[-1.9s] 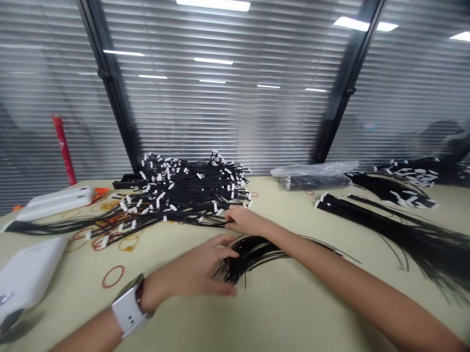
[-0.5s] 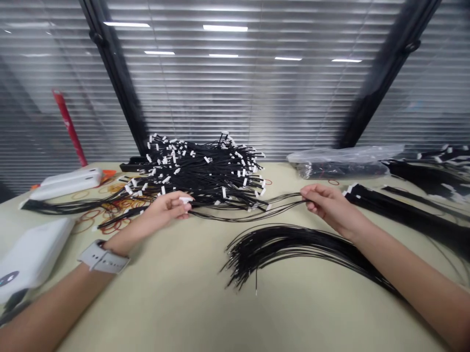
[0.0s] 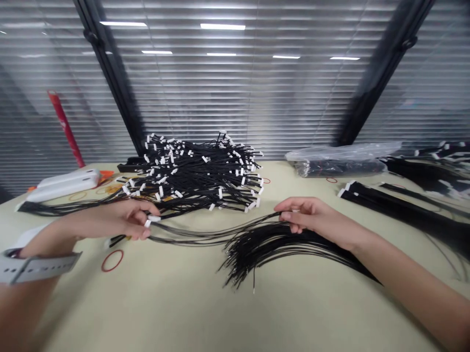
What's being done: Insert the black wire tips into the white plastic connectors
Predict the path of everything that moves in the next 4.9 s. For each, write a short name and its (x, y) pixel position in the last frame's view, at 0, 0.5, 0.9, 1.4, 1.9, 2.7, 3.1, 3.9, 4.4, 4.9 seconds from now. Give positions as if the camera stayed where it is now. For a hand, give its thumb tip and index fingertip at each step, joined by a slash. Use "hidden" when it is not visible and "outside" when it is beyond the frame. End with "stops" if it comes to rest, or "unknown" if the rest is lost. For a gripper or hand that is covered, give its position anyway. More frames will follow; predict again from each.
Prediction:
black cable with white connectors: (217, 236) (237, 199) (255, 212) (257, 218) (262, 219) (266, 221) (267, 225) (269, 227) (271, 229) (272, 231)
thin black wire: hidden hidden hidden hidden hidden (325, 237) (315, 236) (311, 237) stops
left hand: (150, 231)/(160, 217) (185, 205)/(184, 206) (221, 224)/(216, 230) (226, 232)/(220, 239) (227, 235)/(223, 242) (228, 237)/(226, 243) (229, 240)/(228, 244) (231, 244)/(234, 246) (230, 249)/(233, 253) (230, 251)/(236, 251)
right hand: (283, 215)/(277, 210) (303, 186)/(299, 185) (269, 249)/(255, 244) (263, 242)/(248, 237) (259, 262)/(261, 269) (250, 233)/(249, 241) (253, 237)/(252, 244) (252, 240)/(251, 246) (250, 242)/(249, 248) (249, 246)/(250, 252)

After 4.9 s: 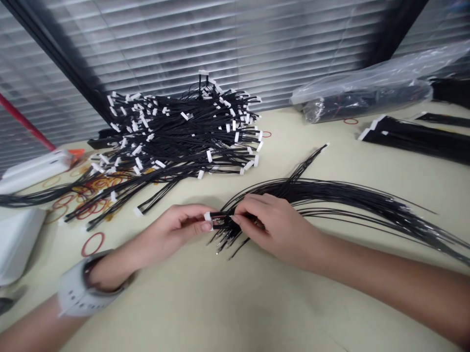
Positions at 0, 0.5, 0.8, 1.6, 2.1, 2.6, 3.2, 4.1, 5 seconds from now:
left hand: (214, 225)/(222, 223) (215, 226)/(226, 221) (215, 226)/(227, 218) (217, 230)/(227, 225) (218, 230)/(225, 230) (218, 231)/(230, 225) (221, 235)/(227, 235) (212, 213)/(218, 201) (216, 220)/(223, 212)
right hand: (238, 216)/(240, 223) (238, 221)/(240, 228) (238, 222)/(239, 229) (239, 224)/(238, 229) (238, 224)/(236, 230) (238, 227)/(237, 233) (232, 227)/(235, 234) (263, 228)/(253, 237) (244, 214)/(244, 222)

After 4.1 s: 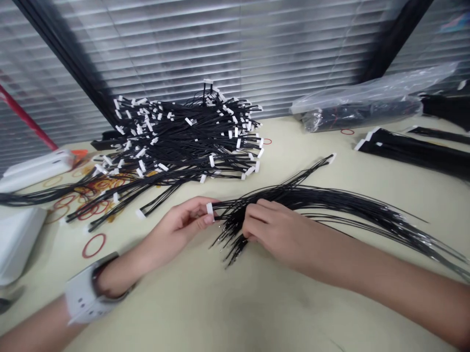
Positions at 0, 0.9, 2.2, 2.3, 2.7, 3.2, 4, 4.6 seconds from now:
black cable with white connectors: (273, 192) (276, 196) (279, 199) (279, 200) (279, 200) (282, 201) stops
left hand: (216, 216)/(221, 205) (219, 223)/(226, 215) (222, 229)/(227, 221) (222, 231)/(228, 222) (222, 232)/(229, 222) (225, 236)/(230, 224) (224, 239)/(230, 233) (223, 240)/(230, 233)
right hand: (264, 232)/(255, 241) (247, 218)/(246, 225) (246, 226)/(242, 235) (245, 228)/(241, 235) (244, 229)/(239, 236) (239, 232)/(232, 241) (239, 234)/(236, 225) (240, 237)/(239, 232)

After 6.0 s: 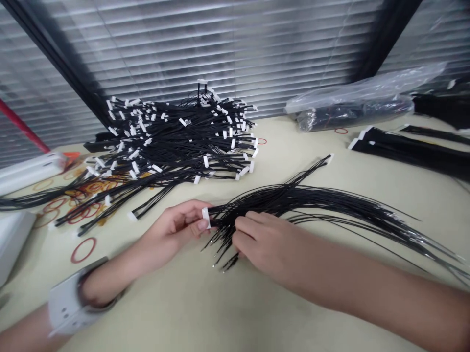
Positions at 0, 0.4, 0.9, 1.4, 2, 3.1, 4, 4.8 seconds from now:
left hand: (211, 221)/(216, 212) (208, 217)/(214, 214) (210, 220)/(217, 217) (210, 224)/(217, 217) (211, 220)/(217, 217) (215, 229)/(218, 228) (217, 231)/(220, 231) (214, 226)/(219, 221)
right hand: (271, 252)/(250, 255) (245, 215)/(237, 221) (239, 214)/(236, 222) (233, 221)/(230, 227) (236, 217)/(237, 226) (229, 226)/(224, 223) (227, 228)/(228, 225) (249, 257)/(239, 248)

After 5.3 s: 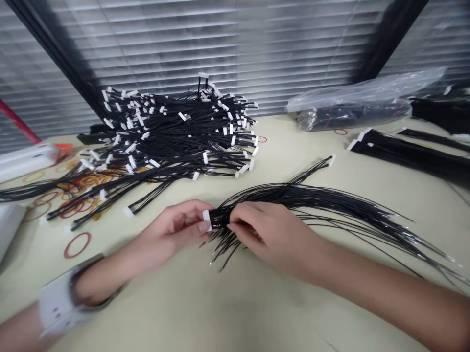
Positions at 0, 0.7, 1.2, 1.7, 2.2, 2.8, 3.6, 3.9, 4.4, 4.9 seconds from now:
black cable with white connectors: (270, 198) (273, 201) (274, 202) (275, 203) (275, 204) (274, 203) (262, 192) (256, 195) stops
left hand: (213, 225)/(219, 219) (213, 231)/(220, 221) (212, 238)/(218, 228) (214, 238)/(222, 232) (216, 240)/(222, 238) (217, 244)/(220, 242) (197, 213)/(205, 201) (194, 203)/(196, 208) (207, 218)/(204, 214) (207, 222)/(208, 219)
right hand: (235, 223)/(236, 228) (232, 224)/(232, 232) (232, 229)/(232, 238) (232, 231)/(233, 240) (233, 233)/(234, 243) (230, 236)/(233, 247) (232, 259)/(217, 259) (240, 230)/(236, 236) (257, 221)/(246, 228) (241, 215)/(243, 224)

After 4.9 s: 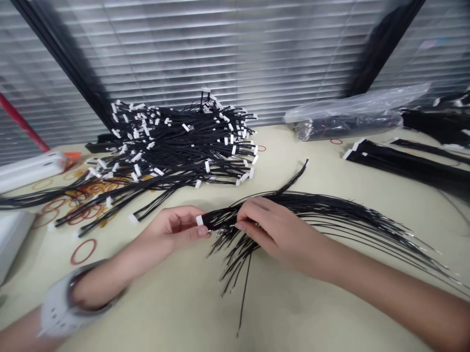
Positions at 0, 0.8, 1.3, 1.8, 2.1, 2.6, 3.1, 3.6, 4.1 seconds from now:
black cable with white connectors: (258, 201) (263, 207) (262, 208) (263, 209) (265, 210) stops
thin black wire: (323, 211) (314, 213) stops
left hand: (211, 228)/(211, 225) (214, 234)/(219, 233) (214, 235)/(218, 235) (216, 239)/(221, 238) (217, 242)/(223, 241) (217, 242)/(223, 240) (216, 245)/(225, 237) (217, 248)/(224, 245) (218, 251)/(230, 242)
right hand: (242, 221)/(244, 230) (240, 225)/(242, 233) (238, 227)/(242, 235) (234, 230)/(238, 238) (233, 231)/(237, 240) (231, 230)/(233, 239) (231, 232)/(234, 241) (229, 237)/(235, 246) (228, 237)/(234, 245)

